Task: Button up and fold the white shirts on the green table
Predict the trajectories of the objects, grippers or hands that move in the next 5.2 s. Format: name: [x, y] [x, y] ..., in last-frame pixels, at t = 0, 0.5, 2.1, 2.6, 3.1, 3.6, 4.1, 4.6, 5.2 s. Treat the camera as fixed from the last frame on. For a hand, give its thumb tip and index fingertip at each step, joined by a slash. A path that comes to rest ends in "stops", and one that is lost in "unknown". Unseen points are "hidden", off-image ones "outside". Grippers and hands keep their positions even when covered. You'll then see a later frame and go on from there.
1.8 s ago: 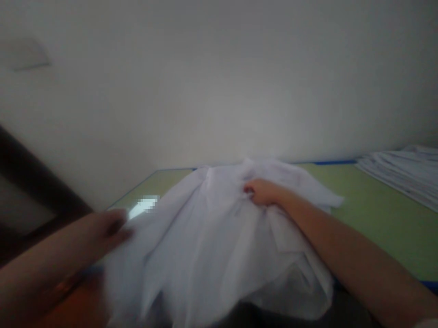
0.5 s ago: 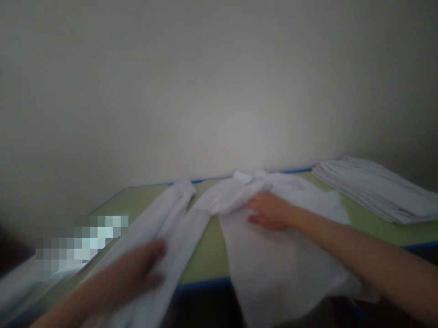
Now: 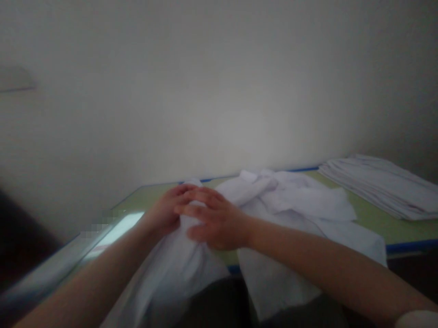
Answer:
white long-sleeved shirt: [281, 223] [281, 233] [269, 206] [270, 208] [270, 209] [267, 210] [267, 210] [267, 209] [267, 213]
right hand: [197, 238]/[189, 239] [239, 159]/[236, 154] [276, 168]/[276, 157] [272, 172]/[268, 163] [269, 173]/[267, 165] [267, 177]/[265, 170] [273, 174]/[275, 171] [272, 174]/[271, 173] [266, 182]/[263, 175]

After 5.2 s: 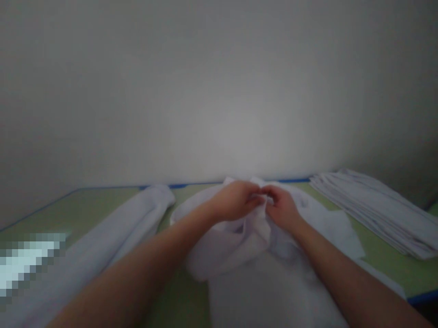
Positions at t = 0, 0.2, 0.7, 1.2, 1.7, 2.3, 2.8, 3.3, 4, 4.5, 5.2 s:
left hand: [264, 199]/[259, 202] [261, 198]/[259, 200] [256, 198]/[257, 199] [256, 194]/[256, 196] [256, 193]/[254, 190] [256, 195]/[258, 189] [253, 199]/[254, 189] [248, 208]/[249, 201] [249, 197]/[247, 191] [255, 192]/[251, 189] [250, 205]/[250, 202]
right hand: [261, 203]/[258, 194] [261, 200]/[260, 191] [261, 201]/[258, 194] [264, 199]/[263, 189] [265, 197]/[265, 191] [264, 198]/[263, 194] [261, 201]/[254, 194] [257, 211]/[255, 213] [263, 203]/[264, 199] [260, 195]/[264, 204] [255, 207]/[259, 196]

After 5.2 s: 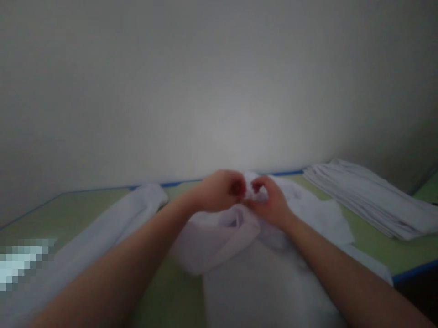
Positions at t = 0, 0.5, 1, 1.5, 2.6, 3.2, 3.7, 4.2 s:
left hand: [242, 199]/[242, 197] [244, 205]/[251, 203] [243, 203]/[250, 199] [246, 197]/[251, 190] [249, 202]/[243, 202] [246, 210]/[244, 210] [253, 210]/[263, 194] [220, 180]/[210, 180]
right hand: [248, 201]/[251, 190] [246, 208]/[248, 188] [254, 203]/[243, 193] [253, 197]/[252, 195] [255, 204]/[262, 204] [252, 217]/[260, 214] [278, 188]/[260, 186] [267, 182]/[269, 178]

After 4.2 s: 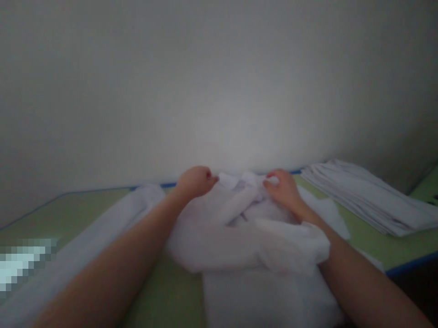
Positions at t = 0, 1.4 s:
white long-sleeved shirt: [255, 251] [252, 259]
left hand: [219, 180]/[209, 180] [213, 226]/[212, 222]
right hand: [265, 181]/[267, 178] [278, 194]/[279, 195]

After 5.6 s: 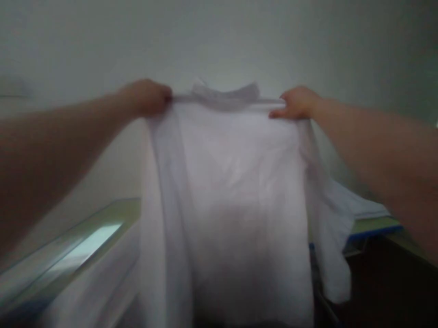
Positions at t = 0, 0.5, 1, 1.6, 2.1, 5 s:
white long-sleeved shirt: [236, 219] [232, 251] [229, 250] [228, 238] [236, 237] [214, 205]
left hand: [173, 99]/[164, 97] [191, 190]/[194, 191] unknown
right hand: [273, 107]/[284, 111] [252, 191]/[259, 188] [248, 193]/[255, 199] [242, 192]/[245, 195] [261, 200]/[259, 202] [263, 158]/[275, 156]

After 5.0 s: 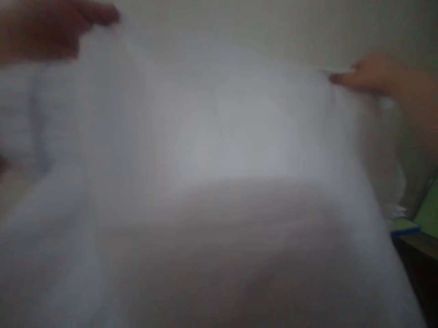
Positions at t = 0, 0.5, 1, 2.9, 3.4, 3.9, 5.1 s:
white long-sleeved shirt: [229, 191] [276, 191] [279, 256] [283, 283] outside outside [226, 301]
right hand: [331, 81]/[358, 77] [396, 19]/[425, 22] [362, 107]/[364, 110] [401, 142]/[389, 149] outside [349, 160]/[342, 169] [217, 91]/[220, 91]

